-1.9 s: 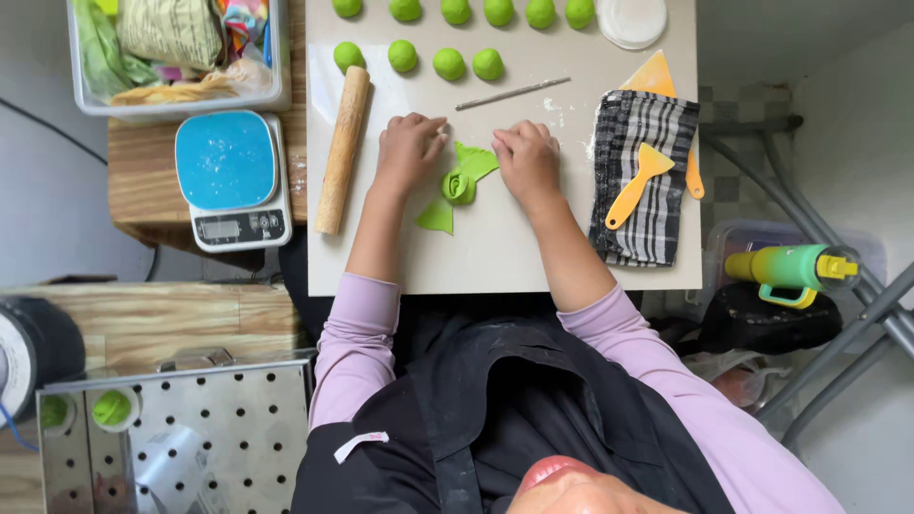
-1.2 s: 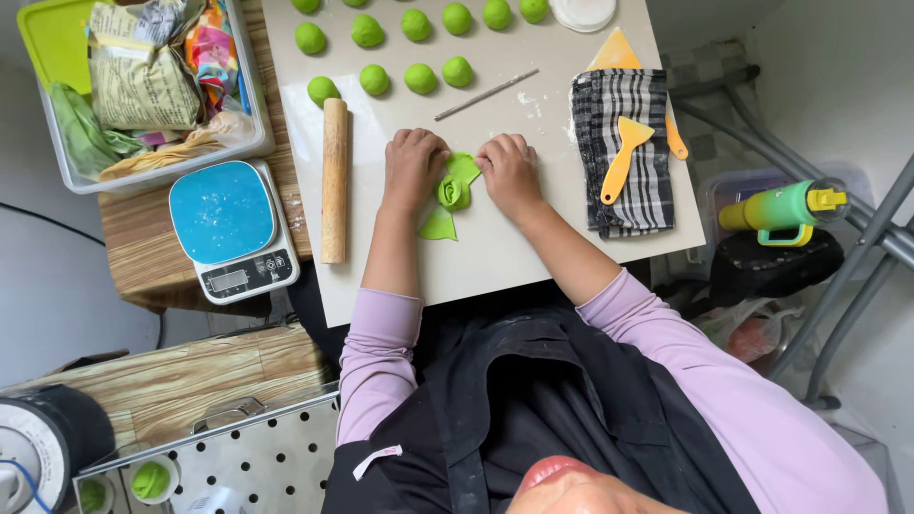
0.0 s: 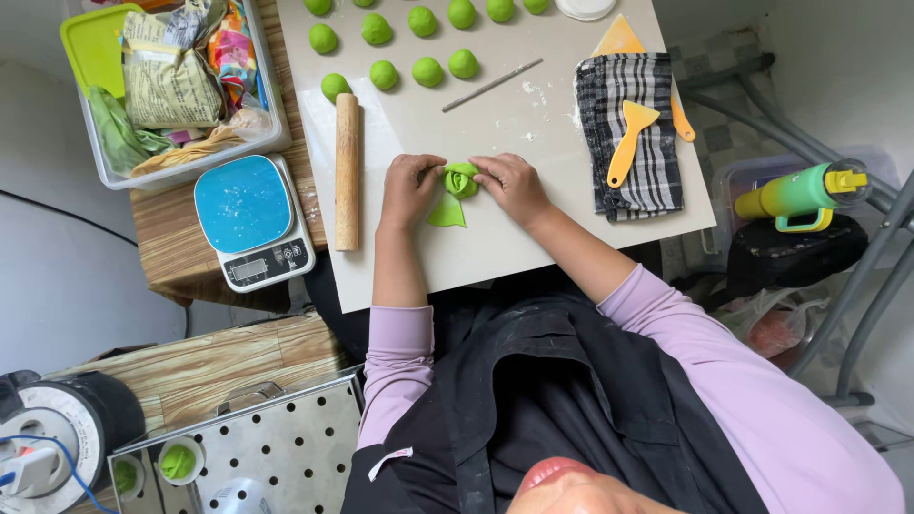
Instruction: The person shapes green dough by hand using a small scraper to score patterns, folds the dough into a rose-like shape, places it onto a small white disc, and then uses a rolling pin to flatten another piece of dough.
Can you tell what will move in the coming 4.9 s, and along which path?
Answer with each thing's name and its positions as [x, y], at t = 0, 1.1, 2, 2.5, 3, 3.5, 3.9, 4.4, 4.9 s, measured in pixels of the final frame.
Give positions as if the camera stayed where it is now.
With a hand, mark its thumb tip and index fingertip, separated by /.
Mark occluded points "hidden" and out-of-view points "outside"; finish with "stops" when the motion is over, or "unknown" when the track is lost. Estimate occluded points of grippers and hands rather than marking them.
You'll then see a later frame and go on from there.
left hand: [438, 169]/[444, 164] [444, 182]/[442, 180] [420, 209]/[424, 204] [455, 214]/[451, 213] [442, 225]/[433, 205] [437, 188]/[438, 184] [440, 183]/[442, 177] [442, 185]/[450, 178] [442, 192]/[449, 177]
right hand: [473, 175]/[470, 161] [472, 184]/[477, 178] [458, 227]/[468, 220] [458, 216]/[460, 203] [460, 201]/[467, 198] [466, 198]/[471, 193] [467, 201]/[462, 200] [472, 202]/[472, 196] [474, 191]/[478, 185]

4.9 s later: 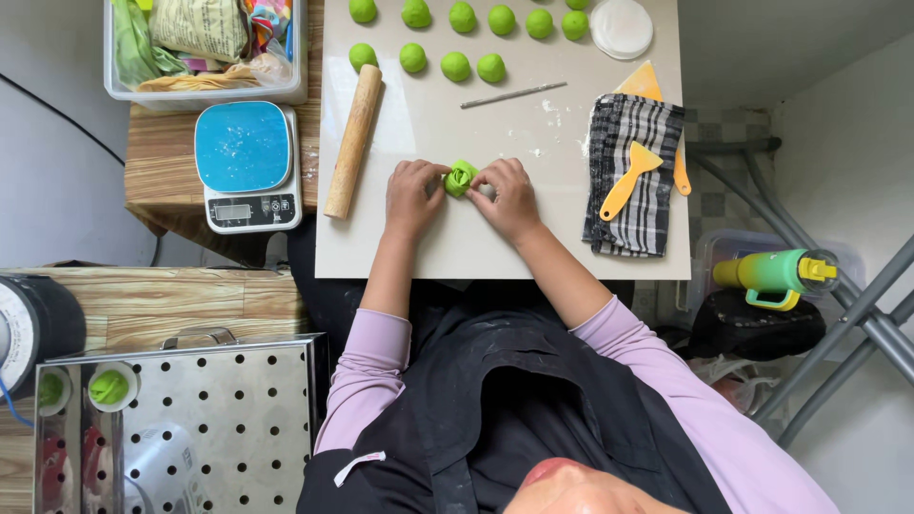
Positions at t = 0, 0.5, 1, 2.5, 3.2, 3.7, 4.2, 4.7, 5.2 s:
white paper disc: hidden hidden hidden hidden hidden hidden [643, 15] [539, 133] [504, 218]
left hand: [438, 186]/[448, 172] [443, 190]/[448, 173] [440, 187]/[444, 171] [443, 189]/[443, 183] [429, 175]/[435, 172] stops
right hand: [469, 192]/[474, 187] [466, 194]/[484, 180] [467, 192]/[485, 181] [473, 188]/[485, 184] [564, 91]/[563, 90] [641, 29]/[621, 10] [641, 13]/[627, 8] [560, 124]/[560, 124] [586, 197]/[574, 189]

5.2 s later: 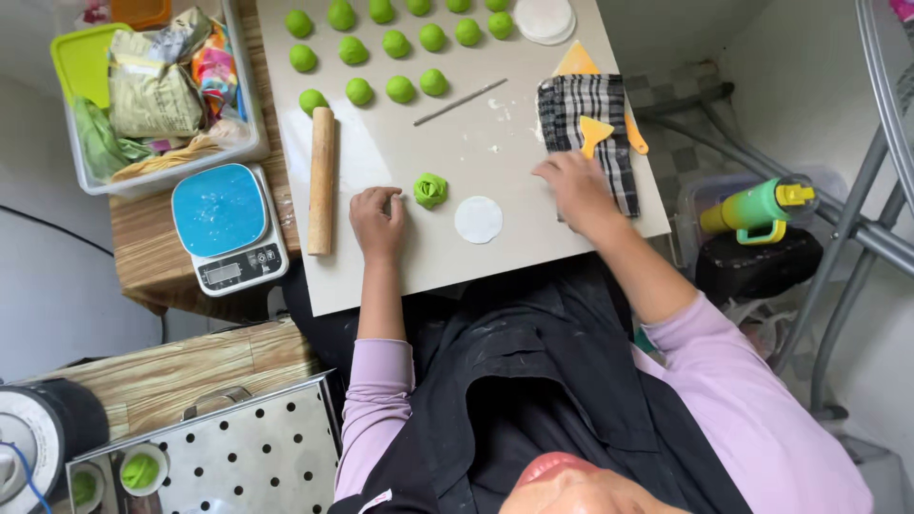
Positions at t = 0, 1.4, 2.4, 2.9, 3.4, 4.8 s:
green dough rose: [430, 190] [426, 193] [474, 217] stops
small yellow scraper: [591, 143] [453, 161] [508, 189] [518, 188] [502, 183] [524, 187]
left hand: [394, 197]/[399, 194] [420, 212]/[408, 197] [471, 235]/[460, 210] [471, 235]/[463, 214] [478, 244]/[460, 212] [480, 245]/[459, 215]
right hand: [550, 182]/[537, 177] [458, 142]/[462, 138] [514, 174]/[513, 164] [531, 171]/[528, 162] [518, 178]/[518, 172] [534, 170]/[536, 155]

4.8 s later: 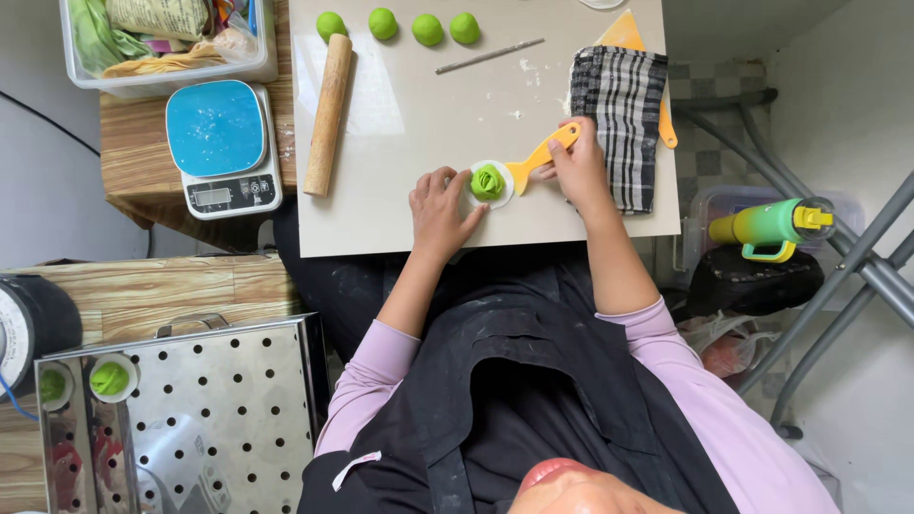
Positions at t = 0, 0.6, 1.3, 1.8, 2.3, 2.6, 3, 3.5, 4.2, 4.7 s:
green dough rose: [487, 181] [470, 183] [297, 264] [176, 377] [163, 360] stops
white paper disc: [490, 184] [472, 187] [308, 262] [185, 372] [167, 361] stops
small yellow scraper: [541, 157] [509, 164] [478, 148] [461, 164] [463, 161] stops
left hand: [484, 210]/[468, 176] [437, 193]/[429, 168] [262, 269]/[282, 243] [151, 393]/[155, 385] [157, 409]/[129, 410] [53, 433]/[94, 349] [125, 362]/[174, 264] [225, 302]/[269, 245] [249, 296]/[284, 251] [265, 303]/[297, 261]
right hand: [555, 140]/[561, 125] [517, 156]/[524, 141] [499, 134]/[512, 118] [481, 145]/[491, 129] [482, 145]/[493, 129] [485, 141]/[496, 124] stops

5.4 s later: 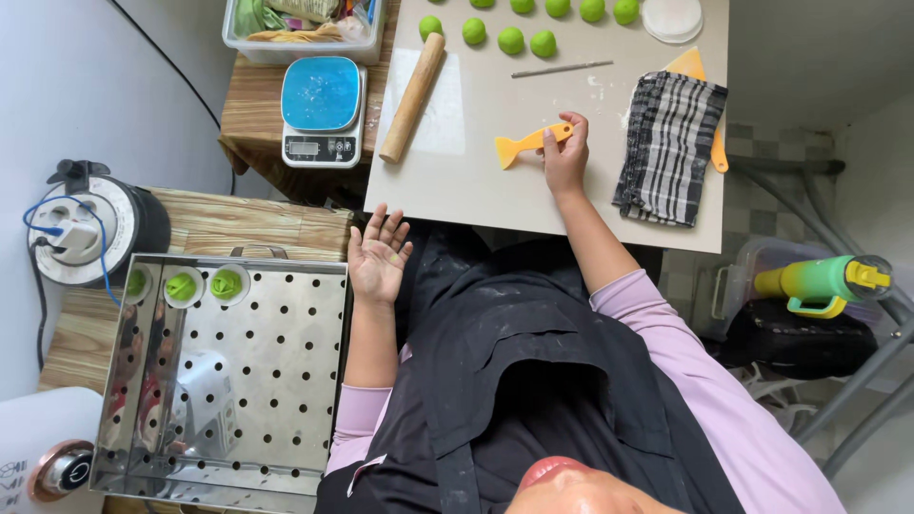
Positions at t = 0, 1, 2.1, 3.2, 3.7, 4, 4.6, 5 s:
small yellow scraper: [533, 141] [532, 142] [534, 140] [688, 129] stops
green dough ball: [543, 44] [543, 44] [543, 44] [543, 44] [544, 36] [550, 32] [586, 93] [582, 110]
left hand: [351, 227]/[385, 206] [350, 230]/[382, 211] [380, 186]/[398, 170] [464, 153]/[470, 144] stops
right hand: [552, 131]/[563, 117] [549, 130]/[562, 115] [553, 126]/[567, 113] [586, 59]/[599, 38] [534, 38]/[530, 31] [542, 22]/[540, 18] [579, 91]/[575, 74] [576, 115]/[574, 102]

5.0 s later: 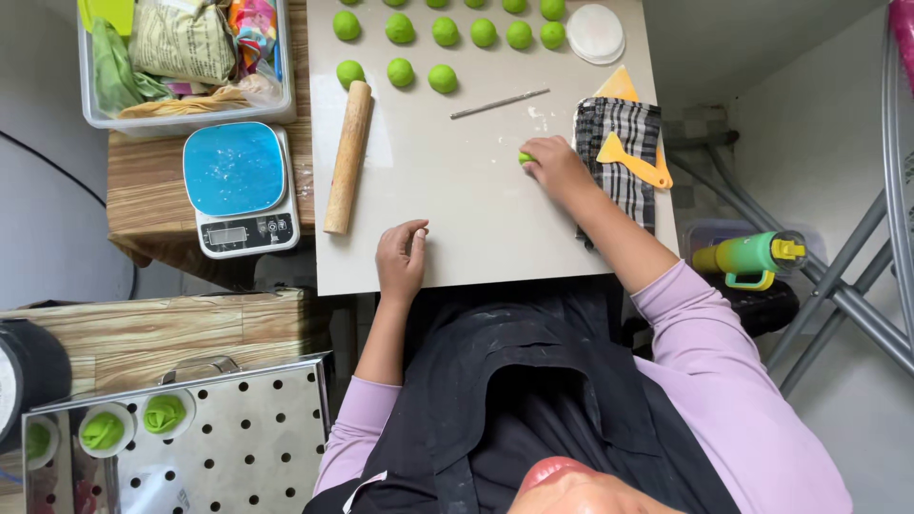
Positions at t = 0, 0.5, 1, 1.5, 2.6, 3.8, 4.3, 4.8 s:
green dough ball: [528, 157] [509, 133] [535, 111] [448, 195] [456, 198] stops
wooden rolling pin: [347, 157] [347, 157] [347, 157] [347, 157] [347, 157] [459, 212] [447, 180] [462, 212]
left hand: [420, 231]/[427, 224] [419, 233]/[426, 226] [418, 234]/[425, 227] [418, 234]/[425, 226] [375, 211]/[330, 186] [459, 254]/[414, 209] [441, 182]/[396, 146] [464, 255]/[425, 213]
right hand: [525, 164]/[520, 152] [507, 135]/[505, 125] [531, 115]/[527, 102] [441, 200]/[440, 189] [462, 143]/[458, 118] [473, 234]/[486, 191] [448, 171]/[462, 131] [485, 226]/[476, 196]

